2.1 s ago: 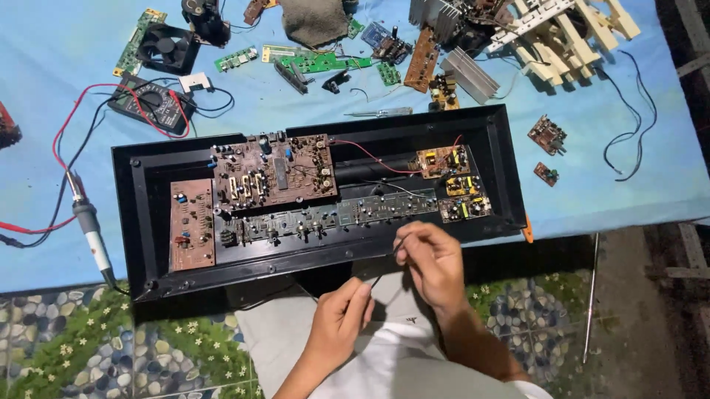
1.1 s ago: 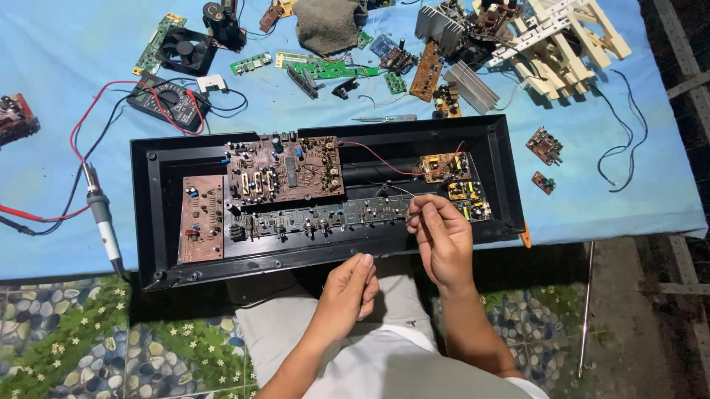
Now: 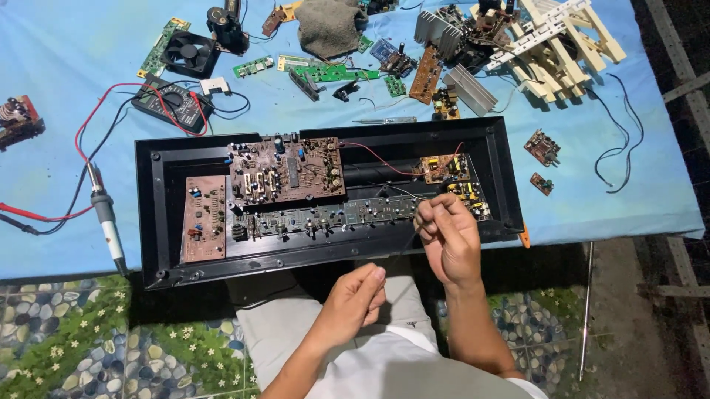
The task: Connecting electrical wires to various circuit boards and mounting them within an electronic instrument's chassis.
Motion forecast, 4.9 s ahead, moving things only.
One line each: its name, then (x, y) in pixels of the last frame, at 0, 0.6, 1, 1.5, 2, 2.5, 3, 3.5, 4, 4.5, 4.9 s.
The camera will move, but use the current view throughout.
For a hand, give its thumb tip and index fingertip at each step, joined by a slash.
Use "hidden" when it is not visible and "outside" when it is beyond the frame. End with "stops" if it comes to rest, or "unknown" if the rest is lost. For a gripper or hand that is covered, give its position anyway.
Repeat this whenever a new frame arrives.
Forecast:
thicker black wire: (403, 250) (377, 315) (381, 348) (337, 293) (396, 268) (403, 272) (397, 267) (393, 261) (538, 189) (445, 125) (383, 81)
left hand: (380, 275)/(375, 297) (334, 311)/(341, 337) (351, 330)/(349, 352) (369, 315)/(368, 329) (414, 327)/(396, 317) (397, 295)/(391, 298) (355, 275)/(371, 300) (291, 273)/(298, 311) (234, 300)/(249, 330) (264, 288)/(271, 305) (270, 301)/(274, 317)
right hand: (436, 211)/(434, 204) (410, 289)/(409, 286) (413, 339)/(409, 340) (378, 350)/(362, 329) (380, 311)/(374, 269) (426, 247)/(415, 234) (440, 222)/(432, 216) (474, 217)/(468, 210) (552, 131)/(545, 124) (452, 33)/(454, 20) (302, 44)/(299, 31)

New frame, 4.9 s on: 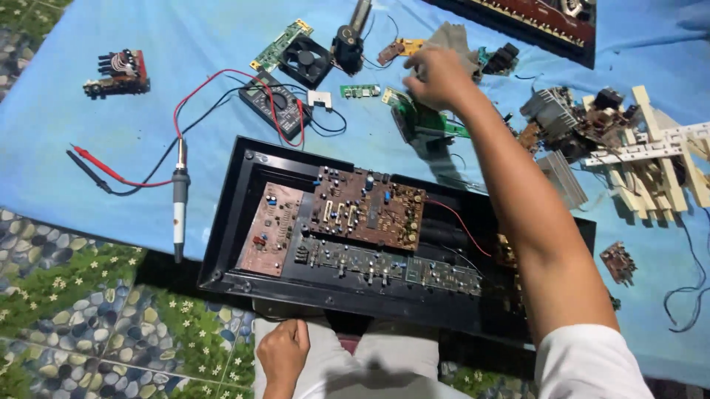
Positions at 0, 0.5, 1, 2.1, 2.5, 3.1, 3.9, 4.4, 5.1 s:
thicker black wire: (493, 161) (434, 88) stops
thin black wire: (395, 31) (392, 29) outside (493, 390) (541, 313) (529, 292) (536, 318) (535, 321) (529, 319)
left hand: (295, 323)/(294, 340) (292, 325)/(294, 340) (293, 326)/(290, 347) (408, 367)/(388, 377) (451, 273)/(438, 273) (449, 248)/(437, 247) (474, 307)/(457, 302) (468, 311)/(447, 312) (463, 320)/(444, 322)
right hand: (414, 80)/(415, 66) (376, 68)/(376, 63) outside (501, 364)/(493, 356) (549, 303)/(548, 298) (556, 286)/(556, 277) (557, 291)/(557, 282) (557, 294)/(557, 285) (553, 294)/(551, 287)

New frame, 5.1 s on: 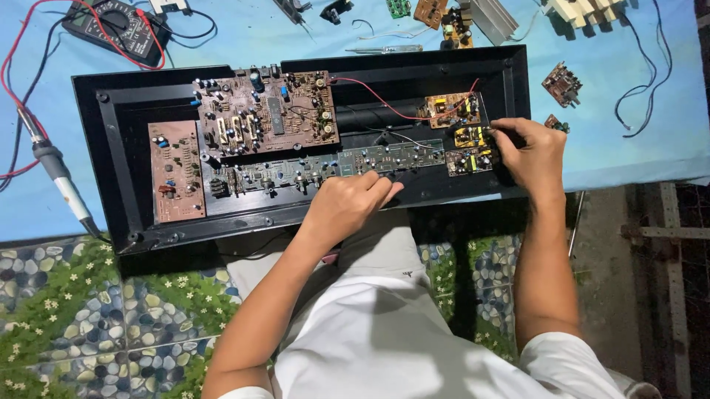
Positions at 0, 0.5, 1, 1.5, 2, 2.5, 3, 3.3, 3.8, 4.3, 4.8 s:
thin black wire: (442, 154) (440, 156) (439, 155) (438, 154) (438, 154) (435, 153) (434, 153) (431, 153) (432, 148) (435, 140) (435, 139)
right hand: (499, 132)/(494, 124) (500, 128)/(495, 122) (499, 128)/(494, 122) (502, 126)/(496, 119) (497, 126)/(492, 122) (491, 125)/(487, 120) (492, 128)/(488, 123) (491, 131)/(486, 128) (491, 125)/(489, 120) (490, 122)/(489, 115) (492, 118)/(489, 112)

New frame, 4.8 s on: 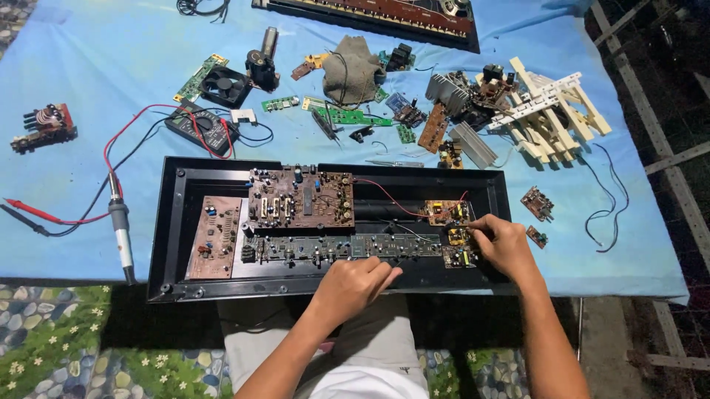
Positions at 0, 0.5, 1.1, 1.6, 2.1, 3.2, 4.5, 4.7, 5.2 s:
thin black wire: (433, 244) (429, 242) (431, 241) (429, 241) (396, 255) (381, 235) (359, 219) stops
left hand: (393, 270)/(377, 282) (392, 268)/(373, 277) (392, 265)/(372, 276) (391, 265)/(373, 273) (390, 260)/(375, 267) (353, 248)/(344, 258) (341, 235)/(345, 218) (335, 235)/(337, 221) (336, 238)/(338, 220)
right hand: (476, 233)/(473, 228) (476, 239)/(474, 228) (478, 235)/(477, 229) (473, 234)/(473, 228) (410, 263)/(402, 250) (406, 228)/(403, 227) (377, 223)/(373, 220) (373, 217)/(370, 215) (369, 219)/(367, 217)

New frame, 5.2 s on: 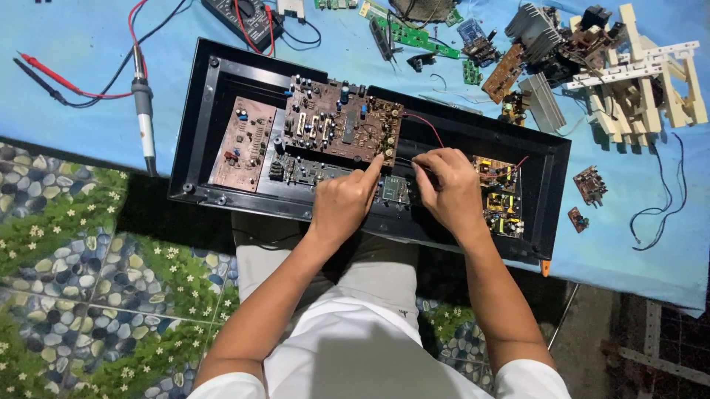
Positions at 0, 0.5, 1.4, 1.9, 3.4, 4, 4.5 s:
right hand: (417, 165)/(416, 162) (413, 163)/(412, 161) (410, 160)/(407, 156) (406, 158)/(405, 157) stops

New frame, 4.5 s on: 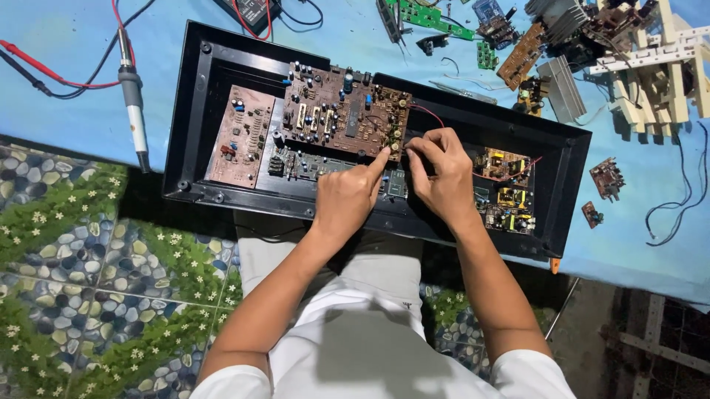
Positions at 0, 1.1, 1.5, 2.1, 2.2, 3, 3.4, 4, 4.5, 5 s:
thin black wire: (402, 145) (400, 150) (399, 149) (407, 152) (415, 159) (441, 179) (440, 178) (426, 174) (433, 178) (435, 174)
left hand: (376, 173)/(388, 153) (380, 163)/(385, 153) (378, 165)/(384, 153) (380, 165)/(391, 155) (379, 168)/(389, 161) (366, 234)/(374, 230) (354, 241)/(362, 238) (357, 244)/(364, 242) (351, 247)/(357, 244) (345, 246)/(351, 242)
right hand: (411, 149)/(408, 147) (406, 154)/(402, 152) (406, 155)/(404, 149) (417, 165)/(415, 153) (435, 178)/(435, 164) (541, 219)/(540, 213) (521, 211)/(518, 207) (477, 215)/(478, 211) (510, 208)/(510, 203) (526, 205)/(525, 196)

